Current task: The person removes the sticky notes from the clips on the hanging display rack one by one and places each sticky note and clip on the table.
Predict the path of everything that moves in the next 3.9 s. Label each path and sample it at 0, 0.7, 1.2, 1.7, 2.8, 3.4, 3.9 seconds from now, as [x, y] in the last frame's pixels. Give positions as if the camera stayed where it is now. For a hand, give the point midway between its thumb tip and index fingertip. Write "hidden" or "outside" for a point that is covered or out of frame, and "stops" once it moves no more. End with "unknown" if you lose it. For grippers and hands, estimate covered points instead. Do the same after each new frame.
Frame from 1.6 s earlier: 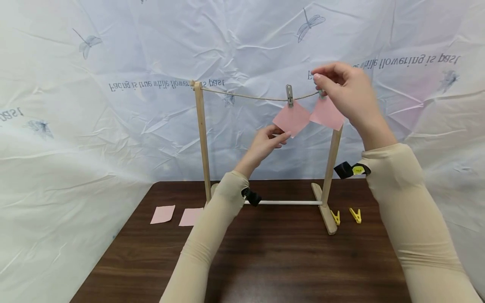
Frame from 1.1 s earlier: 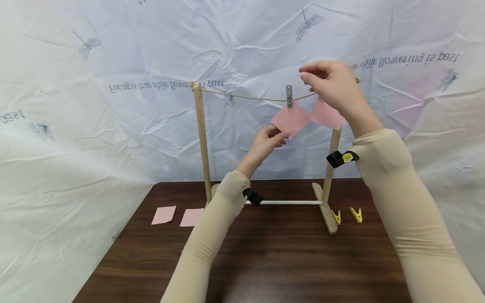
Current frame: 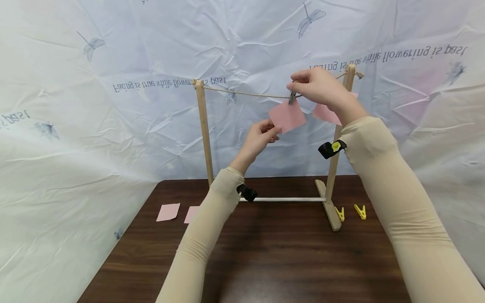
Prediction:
pink sticky note: [287, 117] [284, 116] [284, 116] [284, 116] [283, 117] [266, 118] [236, 118]
gray clothespin: [293, 94] [294, 94] [293, 94] [293, 94] [296, 83] [309, 78] [342, 79]
left hand: [284, 126] [279, 124] [278, 125] [279, 126] [277, 127] [258, 125] [227, 124]
right hand: [292, 76] [295, 80] [296, 80] [295, 81] [296, 66] [314, 62] [346, 62]

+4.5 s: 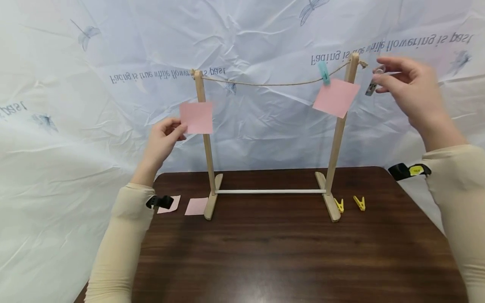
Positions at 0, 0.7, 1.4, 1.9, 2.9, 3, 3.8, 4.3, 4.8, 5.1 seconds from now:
pink sticky note: [196, 118] [161, 146] [159, 177] [160, 200] [159, 219] [160, 220] [153, 226] stops
gray clothespin: [374, 82] [395, 115] [393, 157] [389, 185] [383, 215] [383, 215] [383, 219] [379, 222] stops
left hand: [186, 124] [147, 151] [146, 181] [148, 205] [145, 224] [146, 224] [139, 230] stops
right hand: [379, 67] [402, 99] [398, 145] [394, 175] [388, 206] [388, 207] [387, 210] [380, 213] stops

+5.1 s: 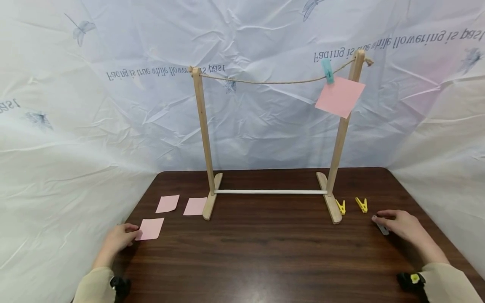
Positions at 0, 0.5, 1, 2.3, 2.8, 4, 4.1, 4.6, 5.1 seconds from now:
pink sticky note: [150, 229] [150, 229] hidden [141, 235] stops
right hand: [382, 216] [381, 218] [382, 218] [407, 196] [403, 174] [394, 127] [394, 122] [399, 98] [391, 77]

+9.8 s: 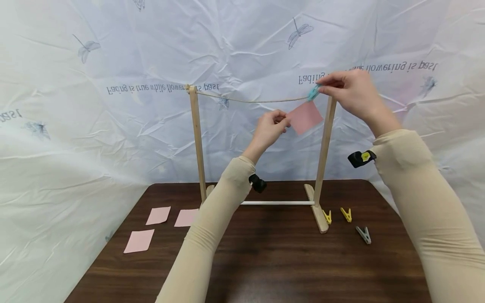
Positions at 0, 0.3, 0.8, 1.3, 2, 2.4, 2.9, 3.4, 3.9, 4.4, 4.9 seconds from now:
pink sticky note: [305, 118] [303, 119] [296, 121] [280, 125] [250, 128] [226, 130] [205, 149] [191, 173] [184, 194] [181, 210] [180, 221]
light blue clothespin: [314, 93] [316, 84] [320, 83] [324, 89] [337, 98] [344, 110] [352, 132] [354, 160] [351, 185] [353, 200] [349, 217]
left hand: [293, 118] [292, 118] [284, 121] [269, 125] [239, 127] [215, 127] [194, 141] [180, 164] [173, 186] [170, 203] [171, 213]
right hand: [321, 84] [326, 76] [330, 75] [334, 80] [347, 89] [353, 98] [357, 119] [360, 149] [357, 174] [357, 190] [349, 207]

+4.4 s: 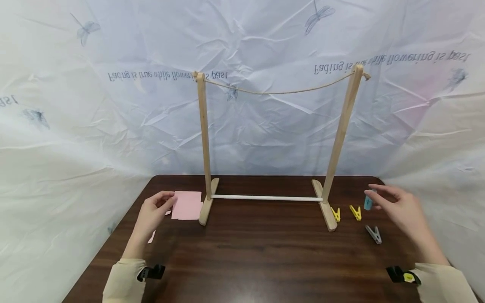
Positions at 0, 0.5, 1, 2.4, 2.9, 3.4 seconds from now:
pink sticky note: [186, 205] [185, 216] [183, 226] [181, 232] stops
light blue clothespin: [368, 201] [363, 218] [359, 232] [351, 240] stops
left hand: [175, 198] [175, 208] [175, 218] [173, 226] stops
right hand: [373, 190] [363, 207] [357, 221] [347, 233] stops

